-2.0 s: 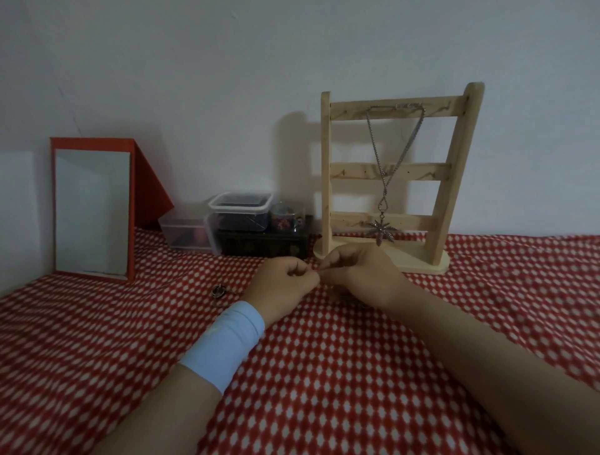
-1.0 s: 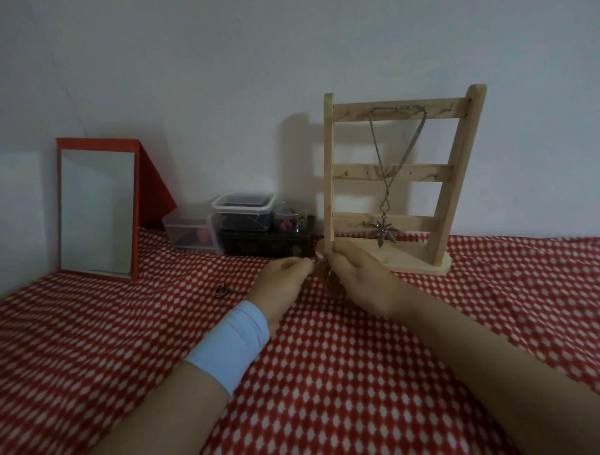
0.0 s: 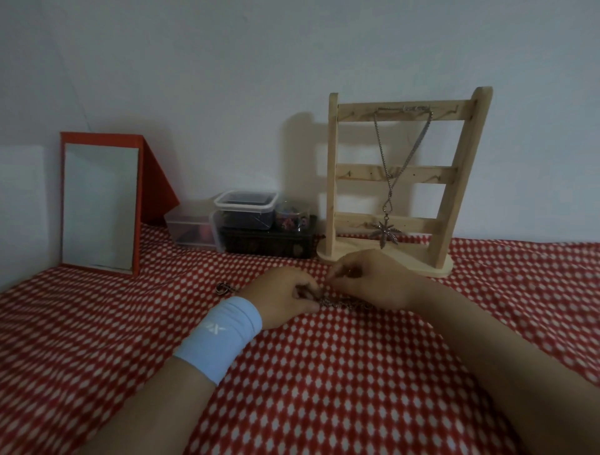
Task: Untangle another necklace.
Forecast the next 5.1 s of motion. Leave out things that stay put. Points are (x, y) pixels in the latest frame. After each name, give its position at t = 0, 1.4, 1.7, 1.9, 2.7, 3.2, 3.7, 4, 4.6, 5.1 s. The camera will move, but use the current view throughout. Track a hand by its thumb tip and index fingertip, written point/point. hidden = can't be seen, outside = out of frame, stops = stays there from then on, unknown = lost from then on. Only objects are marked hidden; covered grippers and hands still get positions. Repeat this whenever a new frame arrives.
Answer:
tangled metal chain necklace with ring pendant: (326, 299) (315, 264) (319, 268) (322, 268) (318, 275) (328, 271) (312, 270) (316, 262) (321, 265) (323, 250)
left hand: (320, 302)/(324, 293) (310, 255)/(314, 275) (313, 254)/(311, 269) (320, 275)/(315, 271) (315, 267)/(314, 276) (320, 259)/(325, 260) (323, 277)/(320, 283) (318, 266)/(325, 270) (325, 266)/(328, 270) (322, 252)/(327, 254)
right hand: (330, 281)/(323, 284) (319, 264)/(315, 269) (325, 268)/(317, 261) (326, 261)/(322, 254) (326, 267)/(320, 260) (327, 262)/(322, 238) (320, 266)/(307, 263) (320, 255)/(320, 270) (322, 256)/(318, 263) (327, 248)/(324, 249)

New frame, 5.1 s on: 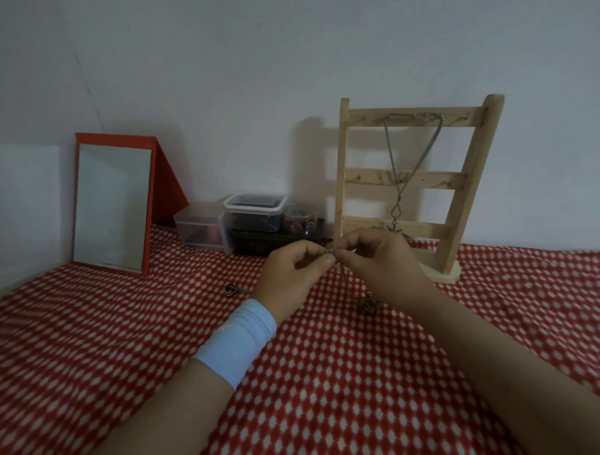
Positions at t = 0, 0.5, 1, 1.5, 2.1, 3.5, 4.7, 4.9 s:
tangled metal chain necklace with ring pendant: (332, 253) (335, 275) (336, 270) (339, 270) (340, 269) (348, 268) (320, 259) (320, 265)
left hand: (331, 255)/(336, 258) (337, 274)/(331, 265) (330, 261)/(335, 275) (335, 269)/(337, 263) (332, 255)/(332, 253) (328, 264)/(320, 277) (293, 209)/(292, 202) (290, 227)/(292, 220)
right hand: (336, 252)/(333, 252) (333, 259)/(330, 266) (333, 254)/(336, 280) (338, 250)/(338, 272) (342, 253)/(332, 262) (344, 229)/(338, 256) (325, 261)/(317, 254) (325, 269)/(321, 263)

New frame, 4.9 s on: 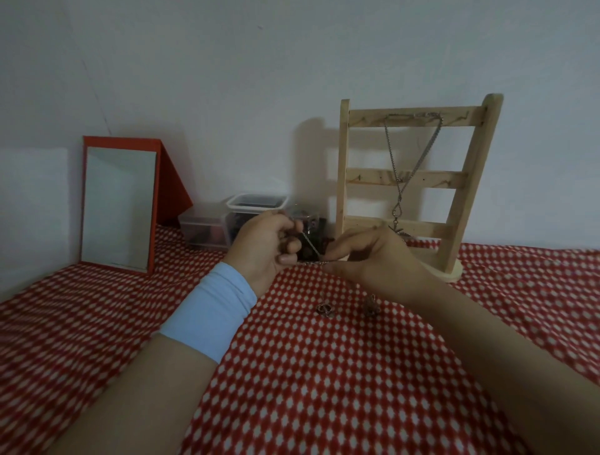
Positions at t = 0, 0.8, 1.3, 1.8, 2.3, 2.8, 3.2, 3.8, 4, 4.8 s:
tangled metal chain necklace with ring pendant: (321, 264) (330, 265) (330, 300) (322, 308) (321, 299) (320, 265) (311, 261) (325, 271) (331, 280) (347, 279)
left hand: (290, 226)/(292, 220) (277, 216)/(287, 227) (263, 232)/(252, 249) (255, 298)/(246, 280) (305, 281)/(306, 288) (307, 253)/(312, 255) (302, 240)/(308, 251) (319, 249)/(320, 259) (316, 254)/(319, 268) (312, 273)/(311, 278)
right hand: (326, 267)/(321, 262) (346, 276)/(344, 282) (340, 311)/(337, 311) (338, 303)/(338, 310) (331, 295)/(331, 300) (337, 256)/(343, 274) (343, 264)/(343, 284) (333, 262)/(329, 268) (336, 257)/(336, 274) (350, 243)/(351, 255)

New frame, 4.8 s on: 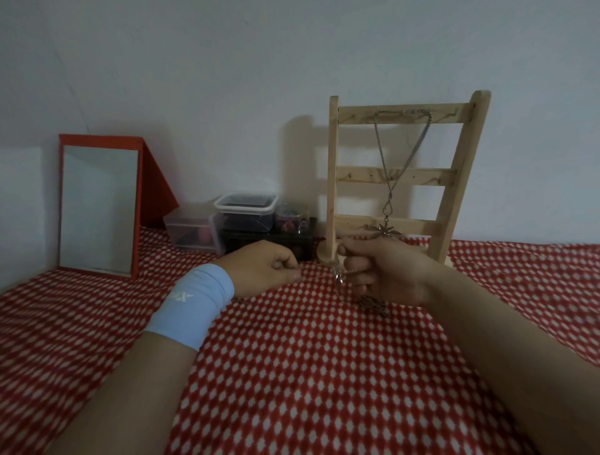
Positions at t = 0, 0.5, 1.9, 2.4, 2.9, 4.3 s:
tangled metal chain necklace with ring pendant: (338, 279) (299, 301) (341, 277) (343, 277) (347, 258) (349, 265)
left hand: (303, 273)/(302, 279) (257, 285)/(256, 287) (346, 248)/(338, 264) (347, 255)/(348, 265) (322, 244)/(320, 261) (336, 232)/(338, 242)
right hand: (341, 242)/(342, 254) (355, 279)/(344, 281) (345, 262)/(340, 261) (349, 262)/(346, 264) (372, 245)/(363, 249) (352, 250)/(350, 259)

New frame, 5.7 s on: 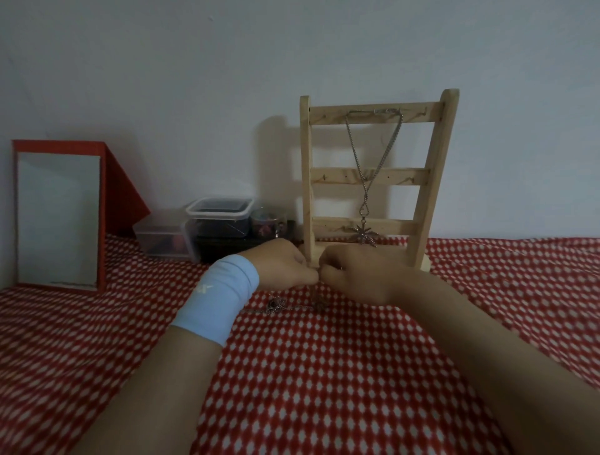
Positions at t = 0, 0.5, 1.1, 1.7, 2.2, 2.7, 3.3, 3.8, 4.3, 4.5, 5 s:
tangled metal chain necklace with ring pendant: (317, 293) (322, 272) (326, 258) (327, 239) (320, 237) (312, 257) (307, 265) (312, 274) (305, 276) (303, 276) (317, 270)
left hand: (315, 277)/(302, 287) (321, 264)/(320, 274) (304, 226)/(299, 246) (283, 231)/(277, 248) (275, 219)/(268, 231) (287, 237)/(290, 253) (291, 248)/(279, 266) (317, 262)/(323, 263) (317, 248)/(321, 255) (317, 248)/(320, 258) (302, 230)/(312, 238)
right hand: (317, 268)/(317, 273) (336, 236)/(338, 253) (334, 244)/(321, 245) (353, 232)/(343, 236) (342, 228)/(324, 240) (334, 270)/(324, 262) (333, 261)/(328, 272) (334, 257)/(323, 253) (321, 257)/(325, 266) (326, 259)/(325, 264) (340, 251)/(338, 261)

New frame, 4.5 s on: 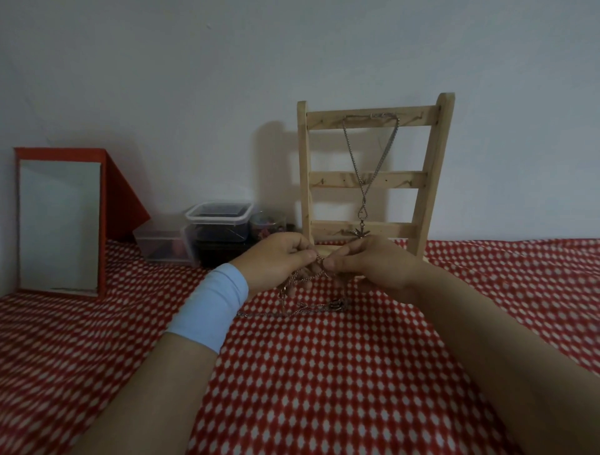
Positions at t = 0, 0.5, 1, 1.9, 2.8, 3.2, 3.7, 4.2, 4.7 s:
tangled metal chain necklace with ring pendant: (302, 280) (316, 274) (305, 270) (303, 267) (306, 274) (314, 282) (304, 271) (314, 254) (313, 260)
left hand: (315, 252)/(319, 261) (301, 234)/(311, 242) (298, 221)/(307, 232) (281, 209)/(281, 222) (291, 221)/(299, 242) (289, 253)/(303, 233) (306, 261)/(319, 247) (307, 267)/(318, 263) (273, 287)/(287, 264)
right hand: (325, 263)/(324, 268) (339, 255)/(337, 264) (312, 276)/(308, 263) (332, 245)/(318, 245) (331, 248)/(324, 263) (346, 289)/(337, 291) (327, 246)/(322, 259) (339, 234)/(333, 242) (347, 266)/(327, 245)

